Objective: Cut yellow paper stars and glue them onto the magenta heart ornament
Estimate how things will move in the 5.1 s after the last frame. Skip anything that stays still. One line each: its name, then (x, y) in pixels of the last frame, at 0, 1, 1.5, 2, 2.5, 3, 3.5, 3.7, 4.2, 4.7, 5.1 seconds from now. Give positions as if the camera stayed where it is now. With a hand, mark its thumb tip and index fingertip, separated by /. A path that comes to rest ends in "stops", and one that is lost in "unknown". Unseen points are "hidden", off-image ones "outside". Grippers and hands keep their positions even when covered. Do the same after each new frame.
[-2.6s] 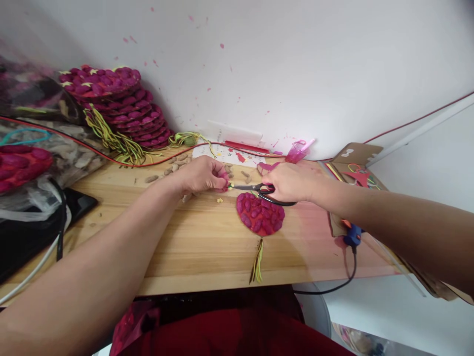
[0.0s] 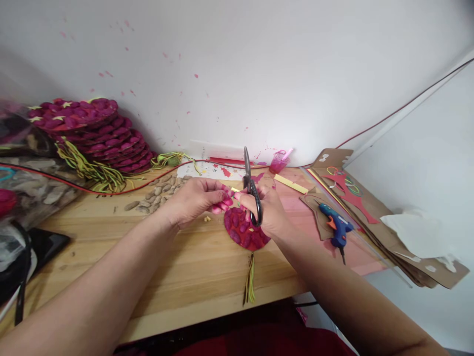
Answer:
black-handled scissors: (250, 185) (257, 184) (256, 184) (256, 186) (256, 183) (257, 184) (258, 183) (258, 183) (258, 184) (255, 187) (244, 206)
small yellow paper piece with green star: (234, 192) (239, 189) (237, 188) (237, 189) (239, 190) (239, 190) (238, 191) (239, 190) (238, 191) (233, 181) (216, 165)
left hand: (237, 196)/(232, 198) (240, 198)/(239, 193) (240, 196)/(236, 192) (241, 192)/(236, 192) (244, 191)/(237, 194) (244, 194)/(239, 196) (243, 196)/(239, 193) (241, 197)/(239, 193) (246, 194)/(238, 196) (239, 182)/(233, 186) (221, 165)/(216, 172)
right hand: (234, 197)/(245, 199) (241, 190)/(245, 196) (238, 190)/(244, 194) (237, 192)/(245, 193) (242, 187)/(242, 188) (240, 191)/(244, 195) (240, 189)/(246, 193) (239, 189)/(245, 194) (239, 188)/(244, 194) (240, 191)/(243, 200) (230, 210)/(245, 219)

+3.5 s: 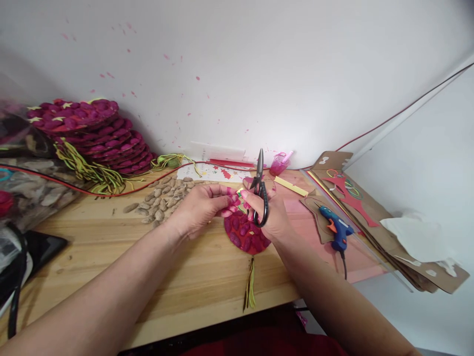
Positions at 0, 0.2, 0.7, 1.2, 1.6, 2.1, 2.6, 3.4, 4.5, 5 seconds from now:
black-handled scissors: (259, 186) (259, 186) (259, 186) (256, 190) (244, 209) stops
small yellow paper piece with green star: (239, 194) (239, 193) (239, 193) (234, 184) (217, 167) (219, 170) stops
left hand: (244, 199)/(240, 196) (242, 200)/(240, 196) (247, 197)/(239, 198) (240, 185)/(233, 189) (222, 167)/(217, 174) (223, 170)/(218, 175) stops
right hand: (241, 192)/(247, 196) (240, 191)/(245, 197) (240, 191)/(245, 197) (241, 194)/(244, 203) (231, 213)/(245, 222) (230, 214)/(241, 223) (230, 215)/(242, 224) stops

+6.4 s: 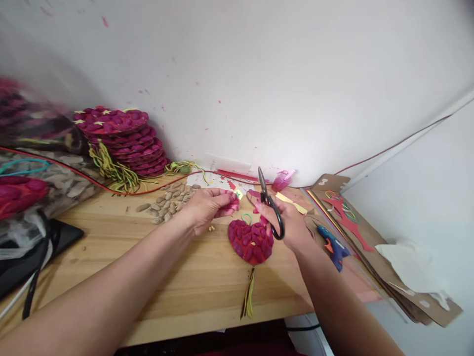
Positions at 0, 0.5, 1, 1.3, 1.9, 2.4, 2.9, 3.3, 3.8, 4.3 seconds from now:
black-handled scissors: (268, 201) (256, 201) (262, 199) (261, 199) (271, 222) (275, 238) stops
small yellow paper piece with green star: (238, 194) (245, 215) (248, 213) (247, 210) (245, 206) (244, 211) stops
left hand: (238, 196)/(236, 197) (247, 216)/(243, 216) (249, 213)/(246, 211) (250, 211)/(244, 209) (247, 207)/(241, 207) (245, 212)/(240, 211) (242, 212)/(238, 211) (241, 212)/(239, 211) (242, 212)/(239, 211) (244, 215)/(238, 212)
right hand: (253, 209)/(260, 218) (245, 214)/(251, 213) (248, 213)/(253, 210) (246, 210)/(251, 207) (260, 230)/(273, 238) (267, 246)/(284, 251) (269, 248)/(287, 249) stops

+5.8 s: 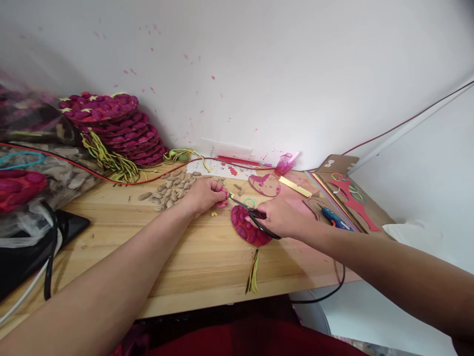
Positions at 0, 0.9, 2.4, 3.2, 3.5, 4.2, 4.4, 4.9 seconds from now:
black-handled scissors: (255, 215) (268, 210) (267, 218) stops
small yellow paper piece with green star: (230, 196) (234, 174) (242, 181) stops
left hand: (234, 196)/(227, 196) (236, 177)/(230, 178) (243, 182)/(237, 183) (244, 182)/(238, 184) (245, 182)/(239, 184) (244, 184)/(239, 185) stops
right hand: (248, 217)/(260, 224) (255, 212)/(272, 222) (255, 222)/(267, 231) (255, 222)/(266, 231) (256, 223)/(268, 231) (255, 223)/(266, 232) (254, 223)/(265, 232) (256, 224)/(270, 232)

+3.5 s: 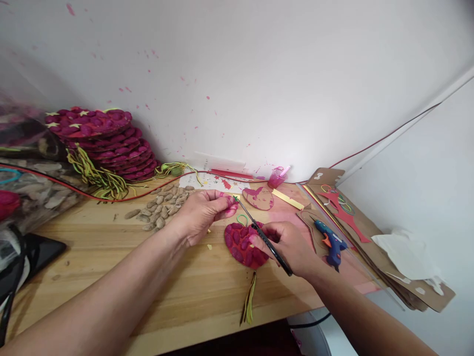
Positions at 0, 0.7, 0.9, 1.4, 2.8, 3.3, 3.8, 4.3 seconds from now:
black-handled scissors: (263, 235) (262, 235) (263, 235) (263, 235) (266, 207) (250, 214) (260, 204) (259, 204)
small yellow paper piece with green star: (236, 199) (236, 200) (236, 200) (237, 200) (241, 219) (239, 228) (244, 217) (240, 214)
left hand: (239, 199)/(233, 201) (238, 200)/(233, 201) (238, 201)/(233, 202) (236, 200)/(234, 201) (240, 222)/(235, 218) (239, 233)/(237, 229) (247, 214)/(243, 210) (246, 213)/(240, 211)
right hand: (250, 241)/(263, 249) (249, 241)/(261, 250) (249, 241)/(260, 249) (250, 241)/(265, 250) (253, 223)/(258, 222) (242, 231)/(251, 226) (243, 217)/(250, 216) (240, 213)/(246, 214)

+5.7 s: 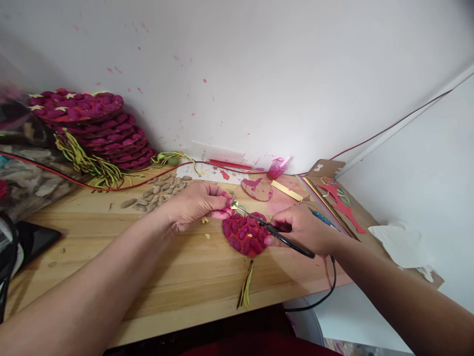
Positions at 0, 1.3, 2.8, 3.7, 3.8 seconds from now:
black-handled scissors: (271, 228) (269, 228) (269, 228) (252, 222) (250, 220)
small yellow paper piece with green star: (234, 205) (233, 204) (234, 204) (224, 202) (223, 203)
right hand: (264, 242)/(288, 237) (263, 239)/(287, 237) (266, 233)/(287, 238) (244, 229)/(262, 233) (243, 228)/(261, 232)

